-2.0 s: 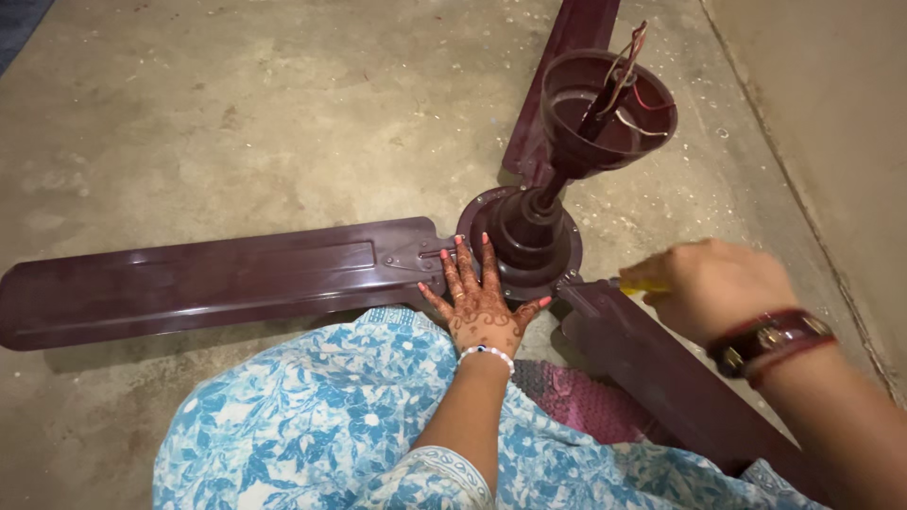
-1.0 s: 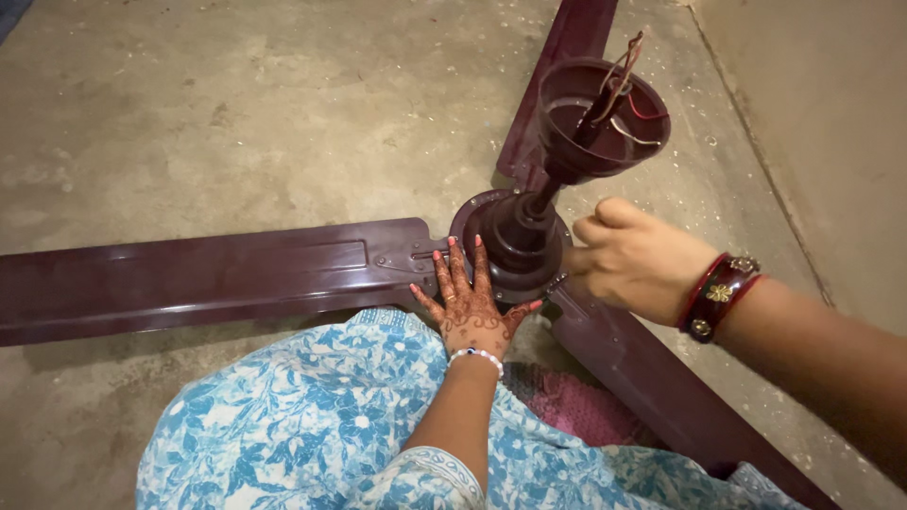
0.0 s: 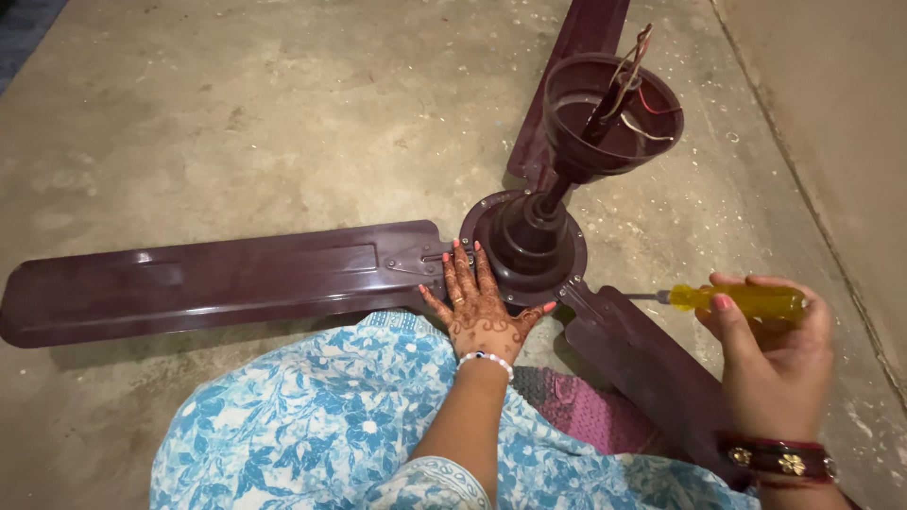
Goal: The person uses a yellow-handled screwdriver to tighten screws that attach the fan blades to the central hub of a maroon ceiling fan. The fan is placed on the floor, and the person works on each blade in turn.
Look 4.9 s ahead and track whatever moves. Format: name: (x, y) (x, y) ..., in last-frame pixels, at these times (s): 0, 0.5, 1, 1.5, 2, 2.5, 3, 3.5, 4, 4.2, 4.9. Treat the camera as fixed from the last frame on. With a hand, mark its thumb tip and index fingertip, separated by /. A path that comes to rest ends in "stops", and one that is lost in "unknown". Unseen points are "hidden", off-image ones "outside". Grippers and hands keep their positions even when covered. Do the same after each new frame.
yellow-handled screwdriver: (694, 297) (655, 293) (645, 288) (632, 263) (612, 260) (602, 268) (675, 291) (659, 302) (643, 306) stops
right hand: (723, 301)/(753, 282) (674, 294)/(699, 273) (658, 293)/(683, 269) (641, 263)/(640, 245) (631, 270)/(598, 252) (633, 263)/(594, 264) (704, 315)/(713, 291) (699, 317)/(715, 284) (681, 326)/(690, 296) (677, 333)/(683, 299) (674, 340)/(674, 304)

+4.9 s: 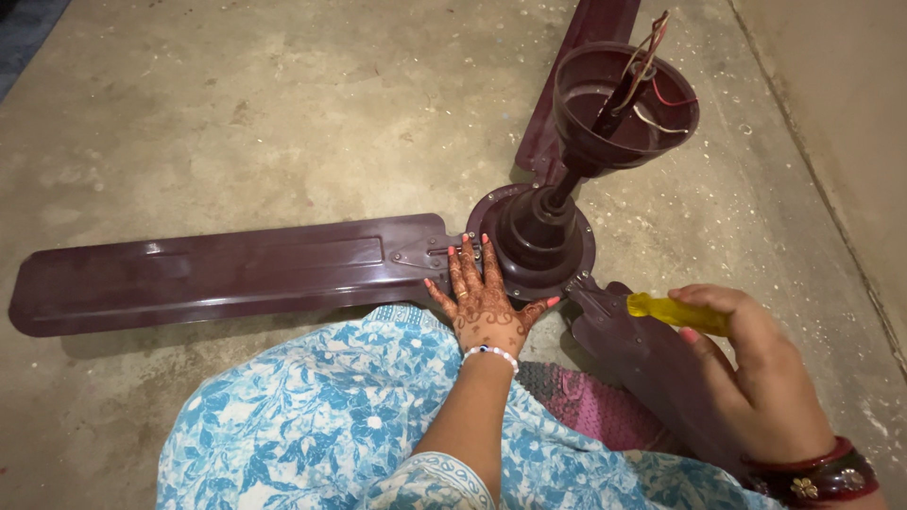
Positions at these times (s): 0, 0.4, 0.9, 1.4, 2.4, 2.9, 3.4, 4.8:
yellow-handled screwdriver: (652, 306) (647, 282) (630, 250) (604, 253) (678, 285) (669, 282) (664, 281) (654, 278)
right hand: (689, 337)/(690, 299) (672, 278)/(681, 267) (638, 222)/(660, 218) (599, 234)/(615, 228) (721, 287)/(747, 256) (710, 282)/(734, 256) (689, 278)/(723, 259) (669, 282)/(684, 254)

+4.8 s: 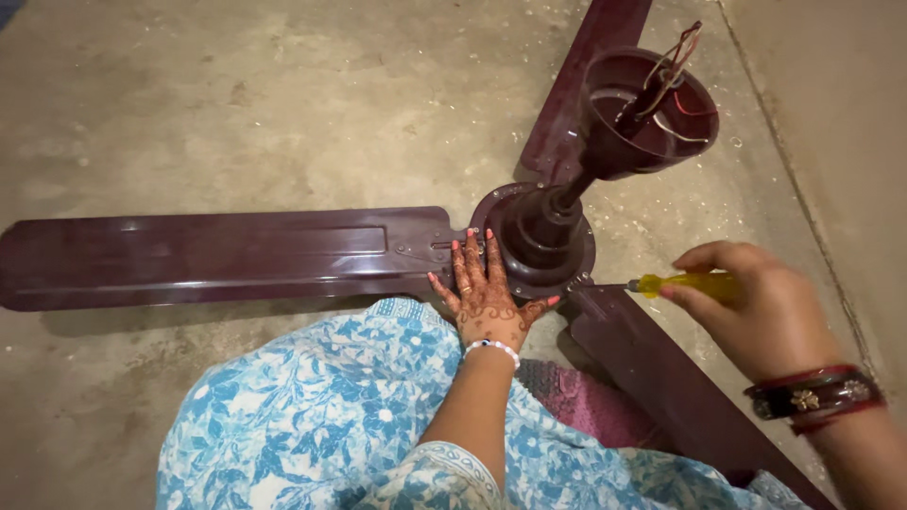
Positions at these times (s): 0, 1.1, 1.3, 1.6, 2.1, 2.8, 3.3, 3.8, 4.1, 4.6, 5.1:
yellow-handled screwdriver: (658, 286) (649, 264) (659, 276) (652, 262) (654, 264) (652, 263) (655, 262) (657, 264) (667, 266) (652, 271) (653, 251)
left hand: (559, 303)/(485, 230) (554, 307)/(484, 231) (555, 309)/(484, 234) (555, 308)/(484, 232) (556, 307)/(483, 232) (548, 309)/(483, 236) (611, 304)/(604, 249) (572, 291)/(586, 248) (534, 258)/(514, 192) (552, 263)/(519, 189) (547, 263)/(520, 190)
right hand: (672, 291)/(687, 264) (679, 237)/(704, 207) (700, 254)/(740, 229) (688, 258)/(711, 212) (705, 253)/(706, 226) (683, 260)/(719, 215) (702, 253)/(708, 220) (694, 246)/(710, 216) (699, 253)/(719, 234) (661, 245)/(702, 244) (676, 242)/(706, 214)

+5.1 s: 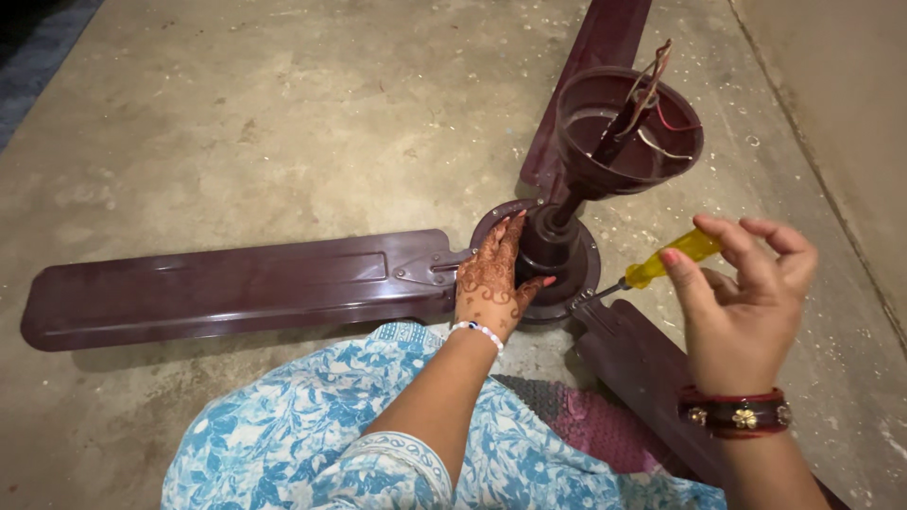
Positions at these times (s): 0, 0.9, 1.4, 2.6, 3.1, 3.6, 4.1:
yellow-handled screwdriver: (649, 271) (658, 270) (652, 272) (705, 286) (591, 376) (559, 386) (559, 386)
left hand: (551, 282)/(518, 210) (550, 283)/(517, 211) (551, 284)/(518, 209) (536, 284)/(510, 216) (508, 320)/(492, 297) (544, 337)/(550, 318) (545, 333)/(556, 318)
right hand: (674, 259)/(702, 228) (710, 246)/(733, 224) (705, 250)/(717, 227) (800, 276)/(819, 253) (642, 404)/(650, 395) (610, 389)/(612, 374) (573, 317)/(574, 301)

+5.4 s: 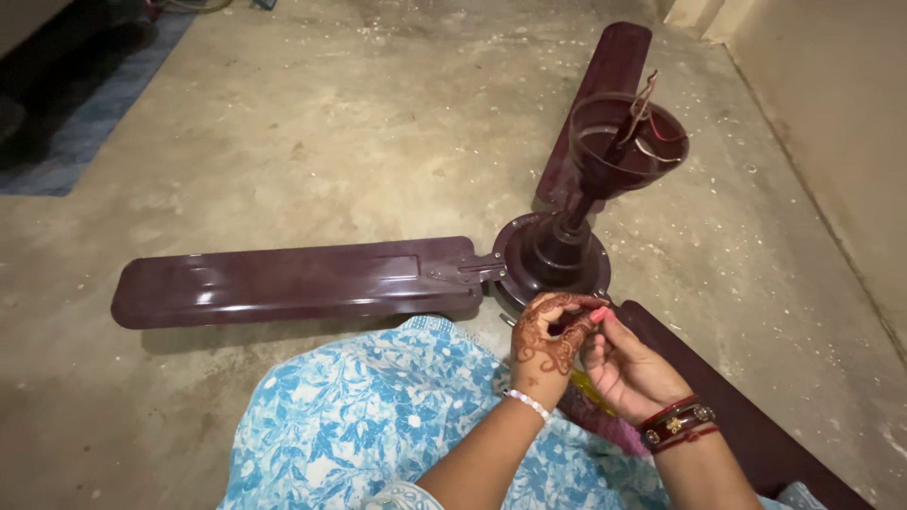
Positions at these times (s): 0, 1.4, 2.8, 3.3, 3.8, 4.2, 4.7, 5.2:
yellow-handled screwdriver: (578, 378) (578, 378) (578, 378) (578, 378) (574, 372) (568, 377) (590, 360) (661, 347)
small metal screw: (602, 305) outside hidden hidden hidden hidden hidden hidden
left hand: (598, 318)/(596, 305) outside (878, 404)/(882, 385) (710, 348)/(698, 342) (568, 354)/(564, 351) (554, 361)/(552, 357) (535, 337)/(538, 347) (574, 328)/(585, 331)
right hand: (609, 318)/(599, 315) outside (901, 373)/(896, 369) (743, 354)/(735, 346) (604, 392)/(601, 373) (602, 403)/(598, 391) (627, 374)/(629, 362) (702, 347)/(690, 330)

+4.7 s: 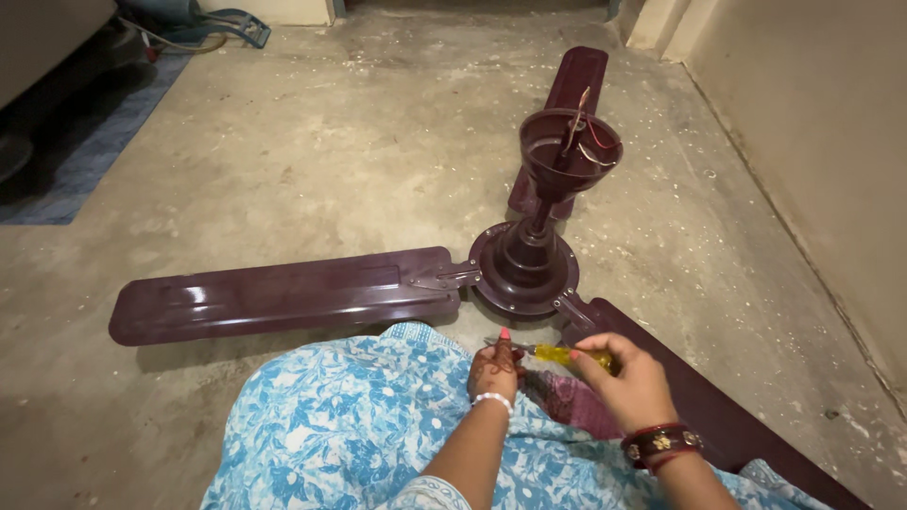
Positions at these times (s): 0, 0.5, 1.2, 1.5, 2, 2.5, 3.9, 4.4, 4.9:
yellow-handled screwdriver: (553, 354) (610, 336) (642, 295) (638, 296) (630, 287) (613, 250) (632, 260) (631, 265) (623, 263)
left hand: (507, 337)/(511, 347) (535, 324)/(546, 327) (549, 331)/(549, 332) (549, 319)/(538, 298) (549, 321)/(539, 294) (551, 323)/(541, 295) (539, 296)/(480, 250) (543, 307)/(493, 254) (544, 303)/(488, 254)
right hand: (577, 360)/(581, 350) (632, 328)/(626, 316) (644, 283)/(651, 279) (637, 284)/(647, 278) (624, 283)/(640, 272) (606, 250)/(609, 235) (644, 264)/(635, 241) (641, 271)/(625, 252) (643, 263)/(616, 252)

